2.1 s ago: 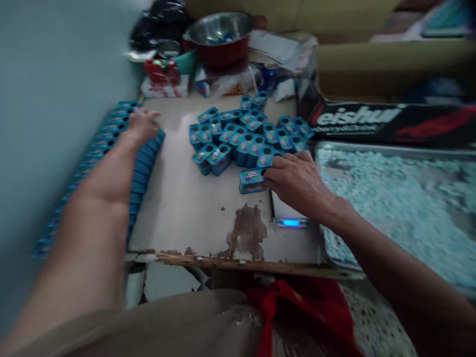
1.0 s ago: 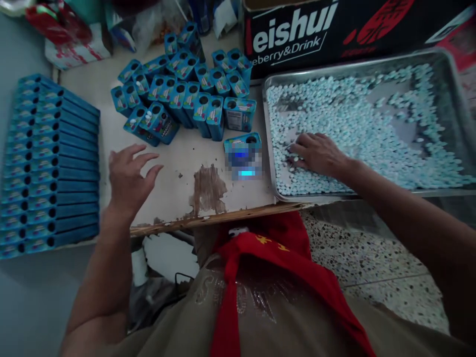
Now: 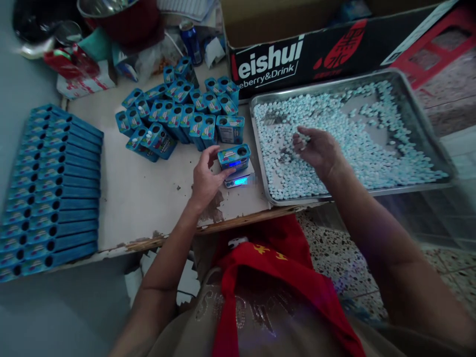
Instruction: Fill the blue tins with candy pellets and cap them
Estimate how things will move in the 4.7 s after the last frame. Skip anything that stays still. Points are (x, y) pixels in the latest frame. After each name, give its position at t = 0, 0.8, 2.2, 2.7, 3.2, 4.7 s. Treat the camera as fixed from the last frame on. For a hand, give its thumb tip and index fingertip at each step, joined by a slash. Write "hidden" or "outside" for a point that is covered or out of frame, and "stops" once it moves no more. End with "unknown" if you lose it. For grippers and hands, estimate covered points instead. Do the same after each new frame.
blue candy tin: (234, 159) (270, 138) (232, 160) stops
handful of pale candy pellets: (301, 141) (300, 110) hidden hidden hidden hidden
handful of pale candy pellets: hidden hidden hidden (315, 159) (294, 157) hidden
left hand: (234, 168)/(220, 150) (276, 146)/(270, 129) (202, 178)/(195, 172) (205, 183)/(200, 178) (211, 181)/(205, 174) (189, 185)/(181, 178)
right hand: (294, 127)/(301, 132) (304, 80)/(292, 91) (301, 164)/(300, 162) (307, 152)/(311, 151) (282, 156)/(286, 151) (231, 149)/(239, 139)

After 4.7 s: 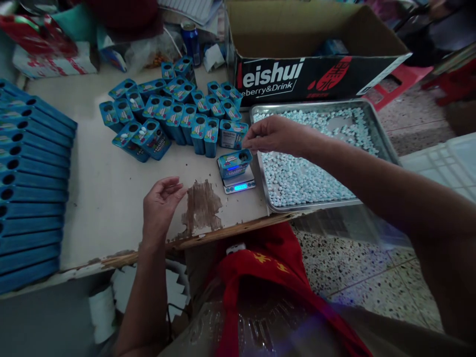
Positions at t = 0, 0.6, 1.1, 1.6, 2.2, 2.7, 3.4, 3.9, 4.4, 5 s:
handful of pale candy pellets: hidden (294, 157) (285, 161) (258, 143) (277, 157) (282, 153) (289, 149) hidden hidden hidden
left hand: (187, 189)/(176, 182) (188, 193)/(176, 183) (199, 194)/(186, 181) (198, 194)/(185, 181) (196, 195)/(184, 182) (199, 197)/(186, 182) (198, 195)/(185, 182) (203, 196)/(189, 181) (199, 196)/(187, 183) (199, 197)/(188, 185)
right hand: (237, 153)/(247, 144) (288, 156)/(285, 147) (274, 157)/(276, 153) (242, 160)/(247, 152) (263, 149)/(267, 147) (238, 153)/(253, 148) (277, 139)/(284, 139) (248, 152)/(261, 152) (241, 161)/(247, 151) (242, 142)/(255, 137)

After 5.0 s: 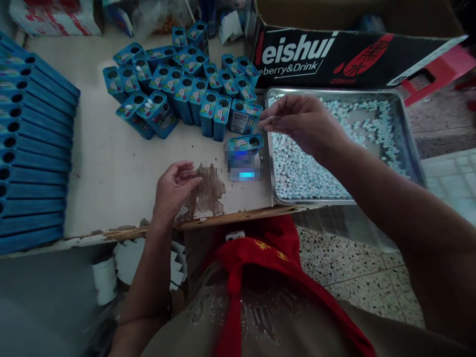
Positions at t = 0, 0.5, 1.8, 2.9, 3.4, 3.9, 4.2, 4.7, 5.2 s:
blue candy tin: (244, 150) (244, 150) (244, 150) outside (42, 64) (44, 60) stops
blue candy tin: (245, 117) (245, 117) (245, 117) (245, 117) (245, 117) (236, 117) (242, 107) (247, 145) (247, 145)
left hand: (202, 181)/(191, 167) (205, 183)/(193, 170) (198, 183)/(189, 172) (18, 21)/outside (66, 42)/(43, 58) (100, 81)/(77, 69) (108, 133)/(94, 119) (157, 176)/(157, 165) (190, 171)/(190, 158)
right hand: (254, 124)/(269, 119) (259, 131)/(252, 134) (265, 149)/(261, 145) unknown

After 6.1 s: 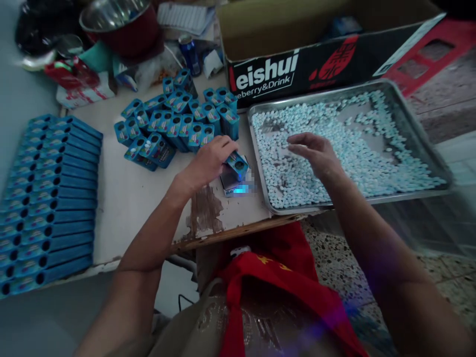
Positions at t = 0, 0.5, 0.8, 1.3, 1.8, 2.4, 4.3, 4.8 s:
blue candy tin: (236, 164) (288, 127) (291, 133) (251, 133) (236, 164) (236, 164) (63, 79) (77, 128)
left hand: (224, 163)/(238, 156) (275, 125)/(291, 119) (278, 128)/(296, 128) (254, 144)/(239, 128) (228, 170)/(212, 156) (178, 184)/(167, 186) (73, 87)/(48, 67) (86, 111)/(73, 118)
right hand: (286, 148)/(289, 144) (297, 130)/(286, 133) (291, 134)/(288, 133) (281, 148)/(284, 136) (281, 141)/(282, 148) (264, 144)/(261, 138) unknown

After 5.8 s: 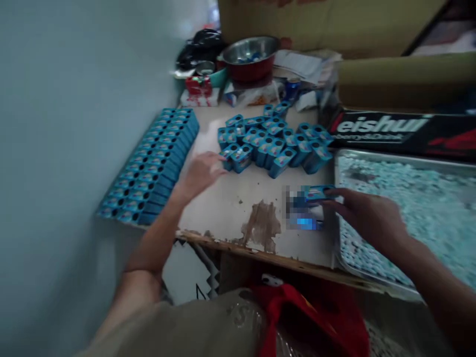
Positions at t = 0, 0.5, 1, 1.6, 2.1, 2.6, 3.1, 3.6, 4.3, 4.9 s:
blue candy tin: (315, 196) (313, 191) (313, 191) (316, 189) (379, 179) (358, 177) (320, 194) (319, 195) (319, 195) (326, 197)
handful of pale candy pellets: hidden hidden hidden hidden hidden (366, 197) (371, 204) (379, 192) hidden hidden
left hand: (225, 175)/(223, 164) (244, 213)/(248, 206) (268, 199)/(270, 184) (310, 201)/(300, 181) (360, 181)/(370, 180) (341, 184)/(329, 166) (308, 200)/(295, 179) (262, 189)/(253, 179) (294, 191)/(283, 175) (317, 204)/(324, 190)
right hand: (333, 199)/(325, 199) (359, 248)/(345, 225) unknown

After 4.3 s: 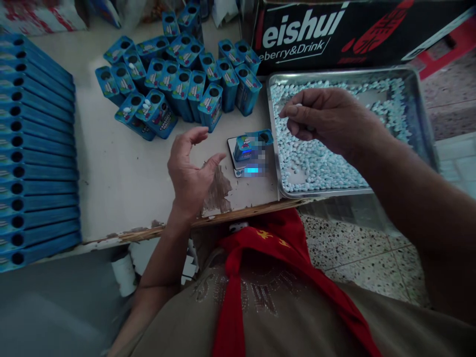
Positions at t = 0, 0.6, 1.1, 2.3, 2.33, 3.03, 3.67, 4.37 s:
blue candy tin: (253, 146) (261, 145) outside (74, 246) (71, 244) (59, 234) stops
blue candy tin: (210, 107) (210, 107) (210, 124) (237, 129) (238, 129) (245, 143) stops
handful of pale candy pellets: hidden hidden hidden hidden hidden hidden (337, 137) (313, 114)
left hand: (226, 150)/(208, 132) (256, 155)/(259, 138) outside (71, 253)/(85, 236) (68, 253)/(82, 234) (156, 195)/(163, 178) (191, 180)/(196, 175) (248, 161)/(222, 130)
right hand: (277, 113)/(283, 118) (275, 111)/(277, 117) (221, 119)/(218, 114) unknown

